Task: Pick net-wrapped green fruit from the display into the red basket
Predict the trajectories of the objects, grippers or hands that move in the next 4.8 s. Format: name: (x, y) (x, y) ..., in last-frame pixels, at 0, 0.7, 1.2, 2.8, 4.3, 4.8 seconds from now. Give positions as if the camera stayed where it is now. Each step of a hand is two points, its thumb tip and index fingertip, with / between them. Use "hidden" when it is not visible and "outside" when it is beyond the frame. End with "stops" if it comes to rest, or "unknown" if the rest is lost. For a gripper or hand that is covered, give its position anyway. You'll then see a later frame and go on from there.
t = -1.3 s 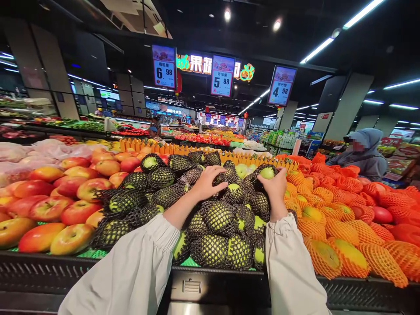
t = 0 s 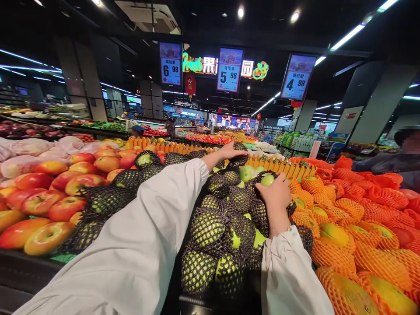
green apple in black net: (238, 158) (234, 164) (231, 168) hidden hidden hidden
green apple in black net: (266, 181) (266, 181) (267, 181) (265, 187) (215, 161) (217, 164)
left hand: (247, 154)/(238, 146) (242, 168)/(252, 161) (241, 169)/(244, 151) (265, 200)/(269, 178) (225, 155)/(224, 130) (215, 165)/(214, 147)
right hand: (258, 183)/(278, 177) (258, 183)/(278, 177) (259, 183)/(279, 177) (286, 173)/(286, 175) (303, 178)/(308, 174) (314, 180)/(322, 175)

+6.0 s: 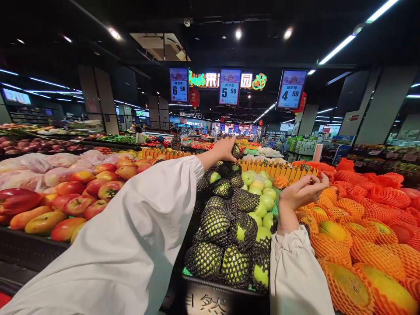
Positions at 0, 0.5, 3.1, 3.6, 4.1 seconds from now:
green apple in black net: (233, 151) (222, 176) hidden hidden hidden
bunch of black foam nets: hidden hidden outside (51, 259) (235, 175)
left hand: (236, 162)/(235, 138) (236, 171)/(234, 171) outside unknown

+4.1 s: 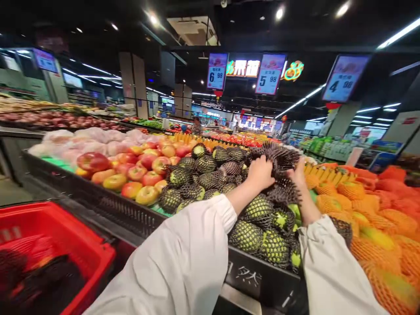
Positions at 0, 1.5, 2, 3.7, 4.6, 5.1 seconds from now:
bunch of black foam nets: (278, 166) (314, 191) stops
single black foam net: hidden (382, 148) (275, 176) (304, 178) (310, 206) (310, 211)
left hand: (269, 177)/(268, 165) (283, 188)/(280, 195) (274, 173)/(270, 172) (279, 188)/(279, 186) (278, 191)/(276, 190) (278, 191)/(276, 192)

